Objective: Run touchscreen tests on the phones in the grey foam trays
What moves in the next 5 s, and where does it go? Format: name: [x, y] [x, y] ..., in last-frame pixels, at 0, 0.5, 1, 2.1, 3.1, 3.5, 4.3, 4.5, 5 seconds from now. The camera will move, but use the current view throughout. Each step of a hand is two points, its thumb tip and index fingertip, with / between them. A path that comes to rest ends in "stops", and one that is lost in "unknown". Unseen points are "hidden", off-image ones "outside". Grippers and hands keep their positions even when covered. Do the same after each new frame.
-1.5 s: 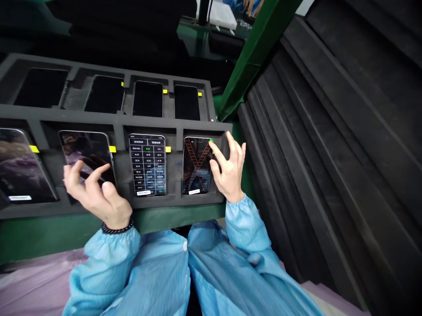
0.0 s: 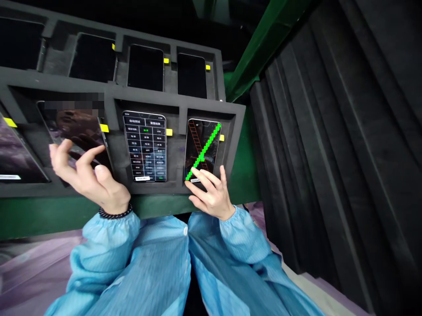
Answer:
left hand: [101, 169]/[104, 146] [101, 169]/[103, 146] [101, 169]/[105, 146] [101, 168]/[104, 147] [103, 169]/[105, 147] [113, 171]/[112, 148] [122, 190]/[113, 159] [129, 205]/[131, 181] [138, 202]/[136, 180]
right hand: [187, 194]/[186, 183] [199, 188]/[191, 173] [191, 139]/[189, 121] [210, 180]/[203, 168] [228, 164]/[220, 149] [221, 154]/[218, 134] [216, 173]/[219, 155] [209, 185]/[200, 176] [197, 192]/[191, 179]

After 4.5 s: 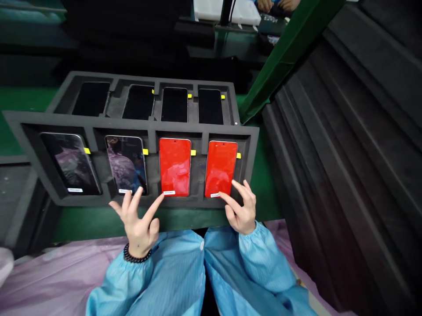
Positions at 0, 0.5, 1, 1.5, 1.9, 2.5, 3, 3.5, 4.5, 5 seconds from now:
smartphone with yellow tab: [175, 167] [175, 167] [175, 167] [175, 167] [175, 167] [175, 167] [185, 169] [185, 173] [222, 229] [229, 228]
clear screen film with yellow tab: hidden hidden hidden hidden hidden hidden hidden hidden [230, 237] [227, 229]
left hand: [157, 218]/[161, 196] [164, 216]/[163, 195] [165, 215]/[164, 194] [164, 213]/[161, 193] [163, 214]/[161, 194] [174, 181]/[161, 162] [176, 174]/[164, 156] [181, 175]/[174, 166] [204, 219]/[204, 207] unknown
right hand: [228, 202]/[219, 192] [216, 208]/[210, 195] [216, 207]/[210, 195] [217, 207]/[211, 194] [218, 207]/[212, 195] [221, 205]/[214, 195] [225, 204]/[217, 194] [227, 203]/[218, 194] [263, 267]/[251, 259] [258, 264]/[249, 263]

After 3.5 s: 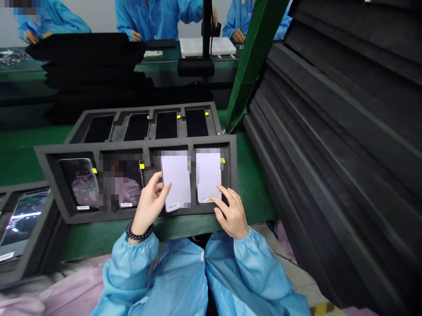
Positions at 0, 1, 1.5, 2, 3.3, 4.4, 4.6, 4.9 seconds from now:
smartphone with yellow tab: [176, 181] [205, 224] [213, 223] [221, 223] [219, 219] [217, 225] [187, 200] [167, 178]
clear screen film with yellow tab: hidden [207, 224] [206, 219] [193, 202] [188, 202] [208, 222] [183, 200] [166, 178]
left hand: [173, 183]/[168, 176] [188, 214]/[192, 207] unknown
right hand: [218, 206]/[209, 198] [231, 243]/[227, 243] [228, 242]/[227, 248] [229, 184]/[213, 182] [232, 174]/[210, 176] [237, 185]/[220, 193] [255, 189]/[241, 192] [250, 185]/[239, 188]

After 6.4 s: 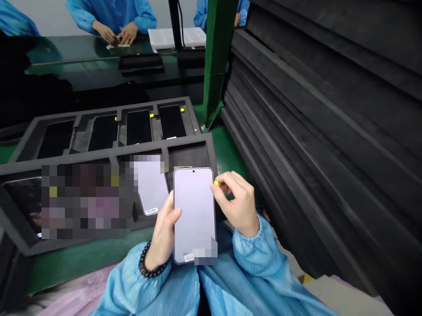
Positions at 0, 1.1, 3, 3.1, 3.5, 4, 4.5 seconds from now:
smartphone with yellow tab: [194, 215] [193, 222] [203, 226] [204, 226] [183, 165] [193, 175] [193, 175]
clear screen film with yellow tab: [194, 215] [186, 223] [156, 222] [174, 225] [183, 165] hidden hidden
left hand: [181, 200]/[185, 187] [175, 216]/[177, 197] [190, 209]/[191, 193] [189, 208]/[193, 193] [180, 175]/[176, 171] [139, 196]/[144, 182] [147, 233]/[146, 214]
right hand: [215, 182]/[215, 192] [206, 253]/[207, 243] [208, 158]/[193, 182] [213, 158]/[200, 183] [247, 180]/[233, 193] [233, 188]/[225, 187] [200, 213]/[191, 201]

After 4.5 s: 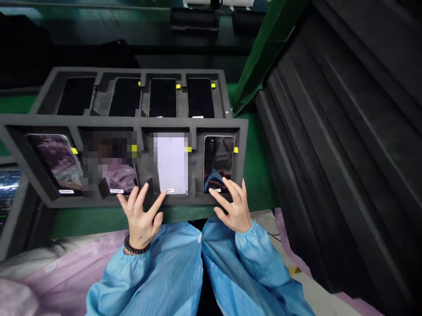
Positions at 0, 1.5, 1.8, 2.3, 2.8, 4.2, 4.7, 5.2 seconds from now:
grey foam tray: [143, 161] [143, 161] [143, 161] [143, 161] [143, 161] [143, 164] [188, 164] [190, 161]
smartphone with yellow tab: [171, 163] [171, 163] [171, 163] [171, 163] [171, 163] [174, 165] [211, 161] [209, 158]
smartphone with yellow tab: [218, 164] [218, 164] [218, 164] [218, 164] [218, 164] [219, 165] [253, 154] [246, 151]
left hand: [162, 211]/[164, 194] [163, 213]/[162, 194] [162, 213]/[161, 194] [162, 214]/[161, 194] [162, 214]/[160, 193] [21, 165]/[2, 149] [74, 179]/[75, 162] [128, 166]/[70, 156]
right hand: [216, 203]/[209, 189] [218, 205]/[212, 191] [217, 205]/[215, 189] [218, 204]/[215, 190] [224, 204]/[224, 185] [235, 179]/[242, 161] [226, 174]/[225, 153] [184, 175]/[170, 167]

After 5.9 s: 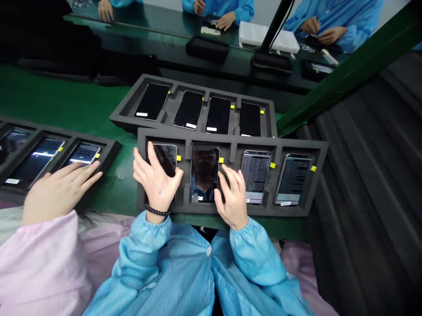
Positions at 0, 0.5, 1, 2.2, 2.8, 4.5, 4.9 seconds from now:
right hand: [218, 189]/[217, 169] [219, 187]/[229, 165] [217, 185]/[221, 162] [215, 174]/[210, 160] [200, 169]/[196, 154] [219, 198]/[212, 185] [203, 204]/[198, 190]

